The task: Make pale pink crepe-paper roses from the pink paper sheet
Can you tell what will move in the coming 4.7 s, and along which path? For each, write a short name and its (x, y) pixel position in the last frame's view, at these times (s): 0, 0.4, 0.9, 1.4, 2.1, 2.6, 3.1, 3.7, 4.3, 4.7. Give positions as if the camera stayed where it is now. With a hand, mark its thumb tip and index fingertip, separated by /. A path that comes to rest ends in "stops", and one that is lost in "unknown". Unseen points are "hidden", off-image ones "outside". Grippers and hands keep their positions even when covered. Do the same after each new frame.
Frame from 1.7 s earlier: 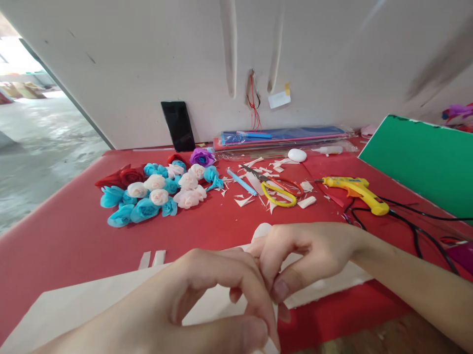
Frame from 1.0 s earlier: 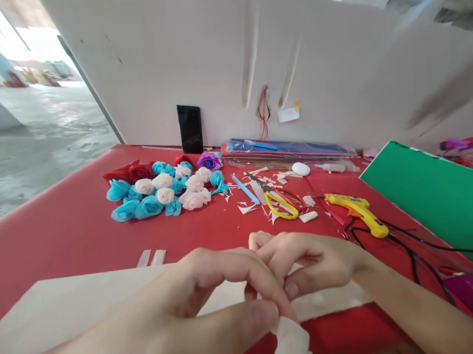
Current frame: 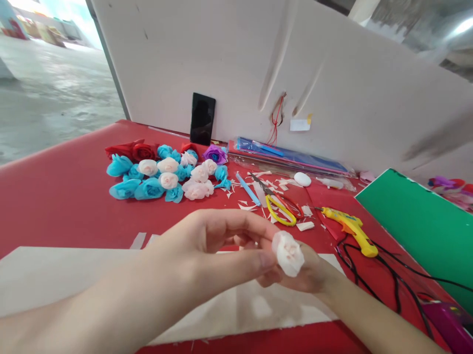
pale pink crepe-paper rose on wire stem: (288, 254) (281, 244) (284, 281) (266, 286) (272, 284) (265, 235) (262, 222) (261, 230) (295, 258) (287, 262)
left hand: (293, 258)/(288, 256) (272, 239)/(288, 245) (244, 267)/(242, 259) (279, 291)/(257, 296) unknown
right hand: (268, 261)/(252, 268) (270, 255)/(250, 263) (280, 257)/(269, 273) (277, 265)/(276, 295) (280, 255)/(279, 282) (271, 240)/(266, 270) (274, 233)/(267, 271) (254, 245)/(241, 270) (276, 256)/(248, 268) (274, 244)/(255, 258)

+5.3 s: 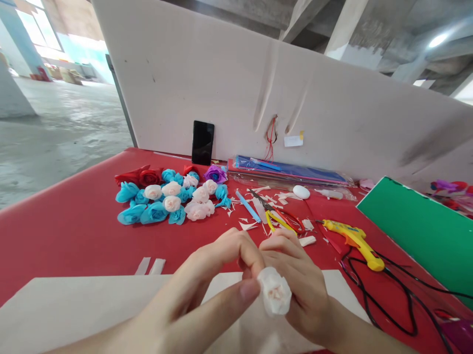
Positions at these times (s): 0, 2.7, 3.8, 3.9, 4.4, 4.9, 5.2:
pale pink crepe-paper rose on wire stem: (274, 291) hidden (248, 228) stops
left hand: (271, 276)/(266, 301) (256, 258)/(254, 248) (218, 250)/(219, 242) (217, 252)/(218, 246) (216, 255)/(219, 246) (214, 260)/(218, 253) (214, 259)/(217, 257)

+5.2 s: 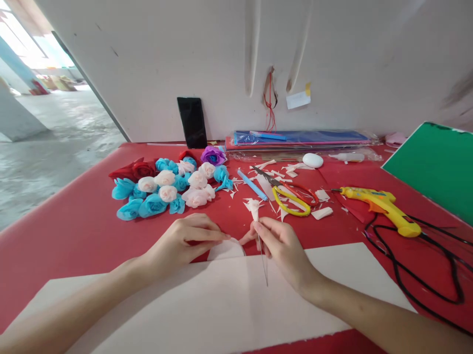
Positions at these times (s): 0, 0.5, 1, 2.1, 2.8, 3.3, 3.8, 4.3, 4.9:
pale pink crepe-paper rose on wire stem: (253, 208) (256, 206) (249, 213) (289, 253) (271, 220) (266, 240) (321, 279) (297, 276) (273, 240)
pale pink crepe-paper petal: (226, 251) (228, 248) (228, 247) (239, 242) (227, 233) (227, 244) (231, 243) (249, 226) (260, 216)
left hand: (219, 244)/(224, 242) (218, 242)/(223, 246) (228, 251)/(225, 248) (248, 243)/(263, 241) (261, 235)/(264, 285) (279, 252)/(259, 319) (228, 235)/(298, 224) (249, 229)/(269, 253) (255, 245)/(322, 271)
right hand: (251, 222)/(250, 242) (253, 219)/(250, 241) (245, 225)/(251, 247) (283, 249)/(251, 263) (265, 259)/(265, 323) (250, 284)/(252, 332) (291, 280)/(257, 284) (282, 271)/(241, 273) (267, 236)/(275, 278)

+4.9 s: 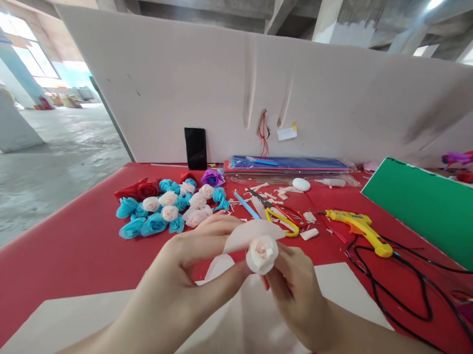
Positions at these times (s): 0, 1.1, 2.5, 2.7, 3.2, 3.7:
pale pink crepe-paper rose on wire stem: (262, 254) (258, 250) (249, 240) (249, 242) (245, 234) (252, 219)
pale pink crepe-paper petal: (252, 234) (251, 231) (248, 224) (249, 227) (250, 223) (250, 234)
left hand: (248, 256)/(291, 271) (252, 231)/(259, 259) (249, 243)/(257, 275) (237, 247)/(253, 274) (249, 243)/(262, 266) (247, 240)/(252, 254)
right hand: (257, 250)/(263, 286) (250, 252)/(257, 291) (237, 249)/(236, 256) (242, 246)/(239, 262) (243, 245)/(259, 275) (244, 252)/(254, 273)

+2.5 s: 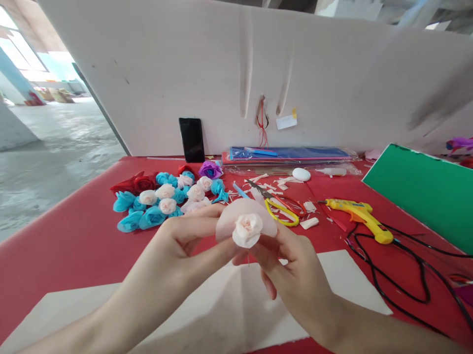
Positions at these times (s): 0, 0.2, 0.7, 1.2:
pale pink crepe-paper rose on wire stem: (248, 230) (248, 232) (243, 223) (250, 208)
pale pink crepe-paper petal: (246, 213) (247, 216) (248, 212) (249, 224)
left hand: (247, 233)/(256, 264) (235, 236)/(252, 263) (247, 232)/(260, 255) (245, 230)/(250, 243)
right hand: (236, 239)/(235, 246) (241, 235)/(238, 252) (241, 235)/(259, 264) (242, 242)/(253, 262)

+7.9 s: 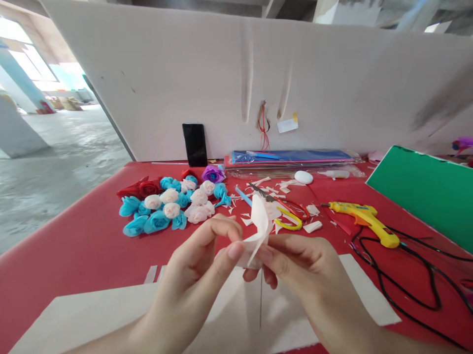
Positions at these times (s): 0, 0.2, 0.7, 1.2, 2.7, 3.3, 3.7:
pale pink crepe-paper rose on wire stem: (263, 216) (263, 216) (259, 217) (256, 234) (257, 232) (241, 222) (243, 226)
pale pink crepe-paper petal: (256, 237) (256, 237) (253, 240) (247, 241) (256, 246) (243, 244) (245, 246)
left hand: (258, 234)/(250, 258) (253, 235)/(247, 256) (259, 255)/(254, 249) (252, 248)/(268, 262) (257, 251)/(256, 267) (252, 232)/(248, 257) (260, 247)/(258, 267)
right hand: (248, 244)/(234, 263) (247, 244)/(243, 267) (244, 253)/(238, 268) (240, 258)/(244, 283) (248, 254)/(251, 277) (239, 251)/(235, 252) (234, 266)/(242, 259)

